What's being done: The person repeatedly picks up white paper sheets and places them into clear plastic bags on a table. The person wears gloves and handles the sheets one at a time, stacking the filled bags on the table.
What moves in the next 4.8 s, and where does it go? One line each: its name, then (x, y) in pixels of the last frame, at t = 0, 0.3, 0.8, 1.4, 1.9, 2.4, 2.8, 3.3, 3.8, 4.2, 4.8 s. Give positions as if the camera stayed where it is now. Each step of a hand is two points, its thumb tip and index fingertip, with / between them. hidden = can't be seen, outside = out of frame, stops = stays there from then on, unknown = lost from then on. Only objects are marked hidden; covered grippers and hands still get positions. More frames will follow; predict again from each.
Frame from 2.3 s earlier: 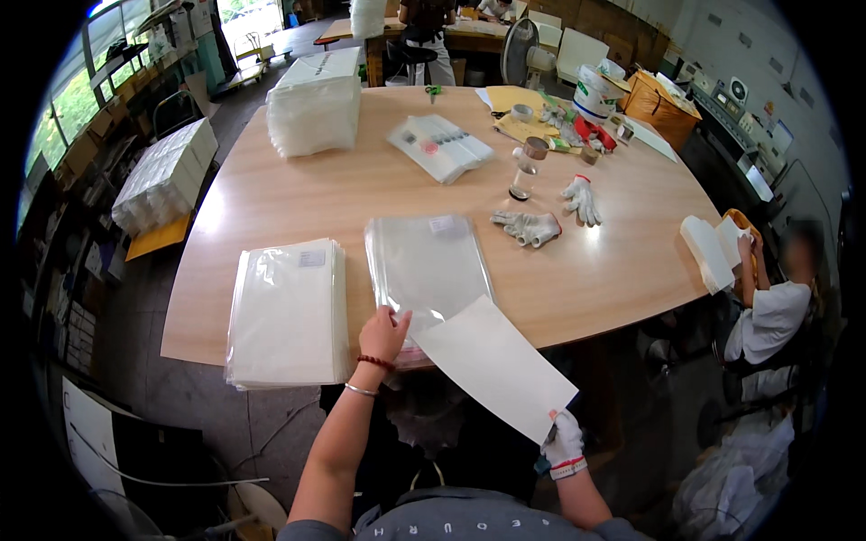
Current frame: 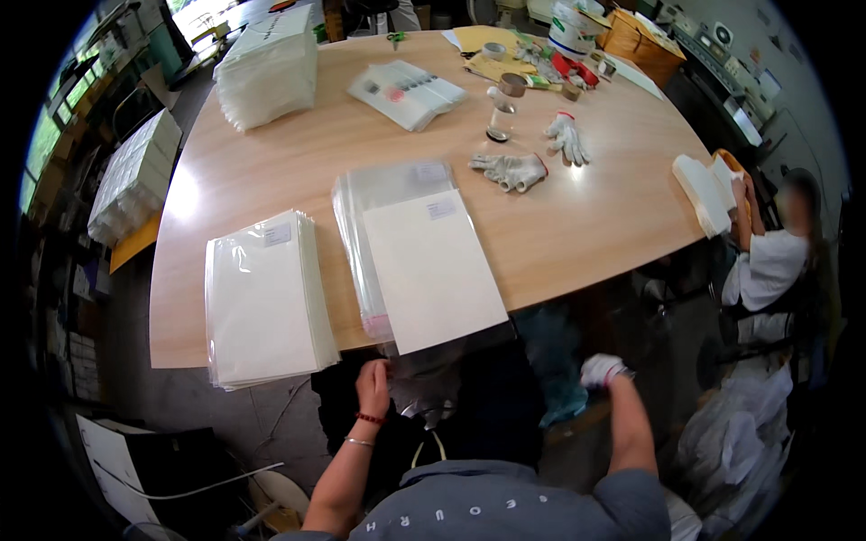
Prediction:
white paper sheet: (433, 268) (429, 266) (428, 273) (334, 283) (262, 294) stops
clear plastic bag: (433, 270) (429, 266) (428, 273) (334, 283) (262, 294) stops
left hand: (384, 365)/(389, 363) (398, 364)/(397, 351) (379, 346)/(372, 356) (286, 366)/(284, 355) (235, 335)/(211, 308) (258, 331)/(238, 310) (254, 327)/(228, 314) (360, 396)/(343, 378) (343, 393)/(344, 394) (356, 395)/(348, 386) (362, 394)/(349, 379)
right hand: (586, 378)/(588, 380) (508, 328)/(508, 318) (500, 311)/(511, 315) (415, 337)/(407, 319) (308, 342)/(314, 341) (363, 341)/(364, 337) (523, 342)/(516, 343) (509, 336)/(506, 337) (537, 338)/(537, 338) (577, 337)/(577, 338) (666, 302)/(662, 306)

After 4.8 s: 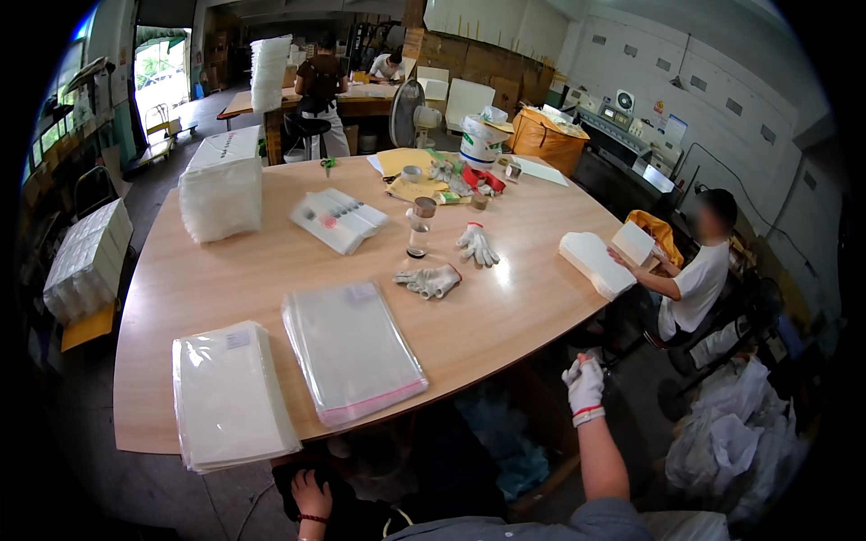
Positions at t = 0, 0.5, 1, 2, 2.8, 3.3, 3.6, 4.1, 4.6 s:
stack of white paper sheets: (595, 262) (545, 275) (545, 290) (524, 309) (508, 299) (504, 305) stops
white paper sheet: hidden hidden hidden hidden (517, 300) (517, 298) (528, 295) (433, 410) (434, 407)
left hand: (327, 486)/(312, 473) (350, 491)/(348, 484) (365, 486)/(363, 480) (374, 493)/(372, 488) (364, 496)/(361, 486) (358, 431)/(357, 419) (350, 389)/(350, 384) (328, 378)/(322, 369) (367, 401)/(352, 390)
right hand: (585, 355)/(583, 359) (583, 289)/(579, 294) (570, 264)/(581, 263) (553, 274)/(560, 288) (518, 369)/(525, 354) (567, 321)/(561, 331) (562, 327)/(559, 325) (501, 432)/(492, 425) (491, 444)/(482, 443)

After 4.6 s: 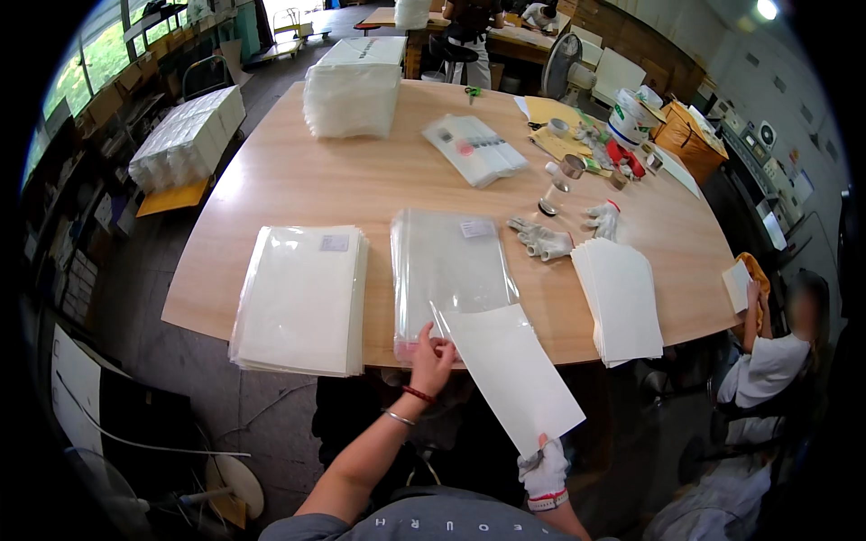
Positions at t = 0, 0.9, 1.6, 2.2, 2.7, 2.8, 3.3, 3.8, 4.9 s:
white paper sheet: (514, 376) (466, 315) (461, 316) (455, 317) (438, 321) (393, 305) (307, 291) (299, 295) (299, 295)
clear plastic bag: (455, 281) (465, 317) (461, 318) (455, 317) (438, 322) (393, 305) (307, 291) (299, 295) (299, 295)
white paper sheet: hidden hidden hidden hidden hidden hidden hidden (626, 306) (497, 411)
left hand: (450, 345)/(439, 328) (417, 393)/(423, 388) (394, 395)/(396, 385) (405, 374)/(395, 375) (393, 372)/(389, 357) (331, 361)/(329, 346) (273, 332)/(264, 300) (279, 329)/(260, 302) (433, 316)/(433, 314)
right hand: (547, 434)/(539, 429) (466, 399)/(465, 400) (574, 421)/(575, 417) (505, 369)/(513, 371) (489, 379)/(486, 365) (448, 368)/(445, 359) (357, 350)/(353, 348) (628, 370)/(622, 365) (563, 440)/(551, 425)

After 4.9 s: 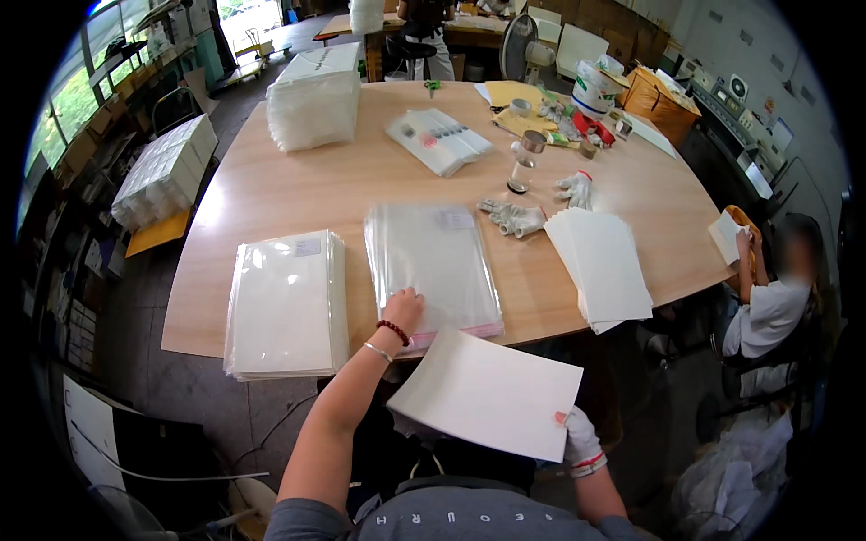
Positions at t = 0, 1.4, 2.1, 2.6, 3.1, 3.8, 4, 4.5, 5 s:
white paper sheet: (490, 392) (457, 302) (456, 299) (455, 300) (457, 304) (451, 308) (449, 307) (389, 313) (284, 299)
clear plastic bag: (433, 273) (457, 302) (456, 300) (455, 301) (457, 305) (454, 306) (452, 305) (390, 312) (284, 299)
left hand: (414, 308)/(414, 306) (454, 383)/(453, 374) (408, 375)/(422, 379) (407, 382)/(419, 383) (404, 380)/(421, 389) (413, 375)/(406, 375) (402, 369)/(394, 374) (339, 372)/(336, 364) (255, 344)/(246, 316)
right hand: (560, 413)/(547, 400) (483, 364)/(476, 364) (427, 385)/(431, 382) (416, 386)/(420, 381) (626, 361)/(625, 365) (512, 357)/(515, 356) (510, 348)/(518, 349) (451, 363)/(446, 351) (345, 348)/(341, 342)

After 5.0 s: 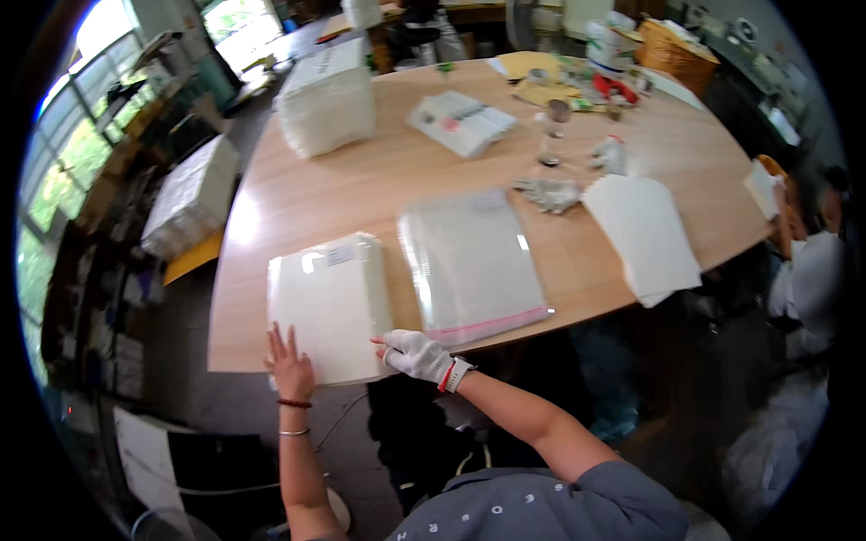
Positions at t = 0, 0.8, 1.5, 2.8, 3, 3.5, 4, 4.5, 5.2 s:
white paper sheet: hidden (652, 229) (537, 362) (496, 287) (493, 285) (495, 284) (490, 290) (486, 294) (380, 301)
clear plastic bag: (474, 265) (474, 265) (467, 260) (496, 289) (493, 287) (494, 287) (491, 292) (488, 293) (380, 301)
left hand: (302, 356)/(289, 330) (447, 334)/(453, 312) (450, 302)/(452, 295) (514, 369)/(516, 360) (486, 369)/(485, 360) (458, 374)/(467, 378) (440, 378)/(438, 361) (450, 359)/(439, 364) (325, 375)/(322, 363)
right hand: (391, 351)/(387, 345) (685, 272)/(680, 282) (609, 381)/(598, 370) (527, 347)/(521, 350) (527, 356)/(520, 358) (471, 385)/(475, 380) (597, 365)/(600, 354) (550, 331)/(559, 333) (448, 352)/(442, 341)

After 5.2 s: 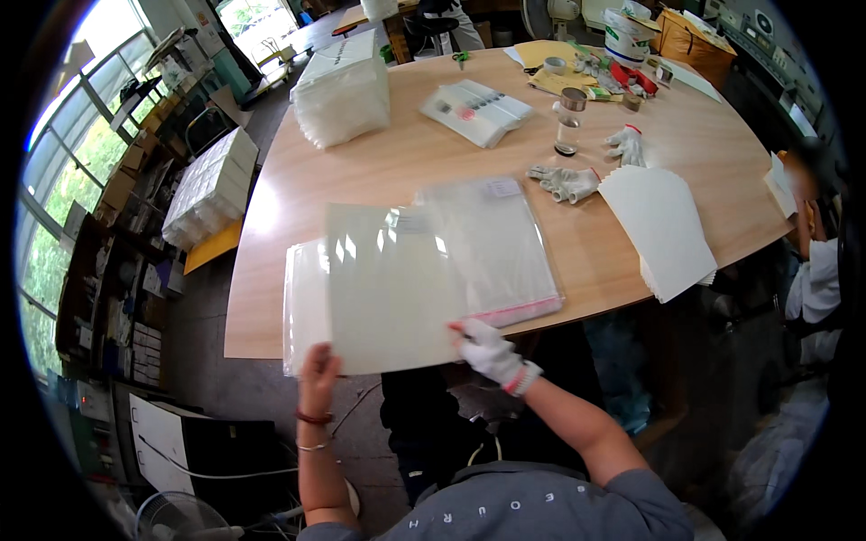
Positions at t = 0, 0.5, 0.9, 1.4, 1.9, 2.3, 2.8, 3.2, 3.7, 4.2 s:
white paper sheet: (392, 288) (337, 302) stops
clear plastic bag: (392, 288) (337, 302) stops
white paper sheet: hidden hidden (663, 228) (663, 231) (617, 290) (562, 333) (562, 333) (514, 277) stops
clear plastic bag: (495, 249) (495, 249) (495, 249) (495, 249) (480, 254) (480, 243) (482, 252) (512, 278) stops
left hand: (335, 360)/(333, 348) (290, 354)/(265, 338) (432, 329)/(433, 314) (476, 319)/(478, 299) (467, 286)/(466, 283) (457, 287)/(452, 280) (522, 313)/(521, 307) (523, 354)/(528, 352) (476, 362)/(489, 361) (461, 360)/(480, 365)
right hand: (459, 340)/(453, 330) (499, 329)/(497, 332) (702, 297)/(694, 292) (715, 275)/(701, 273) (678, 328)/(672, 312) (620, 374)/(612, 365) (609, 389)/(601, 382) (548, 337)/(543, 339) (496, 365)/(499, 362) (691, 317)/(690, 325)

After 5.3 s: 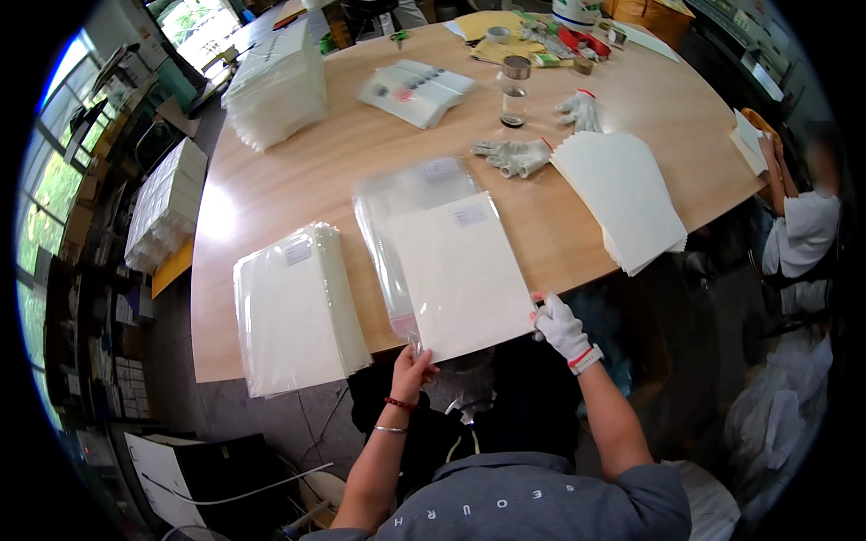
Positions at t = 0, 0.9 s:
white paper sheet: (464, 275) (296, 307)
clear plastic bag: (464, 275) (296, 307)
left hand: (426, 348)/(429, 349) (250, 376)/(220, 364)
right hand: (534, 314)/(534, 302) (470, 316)/(474, 315)

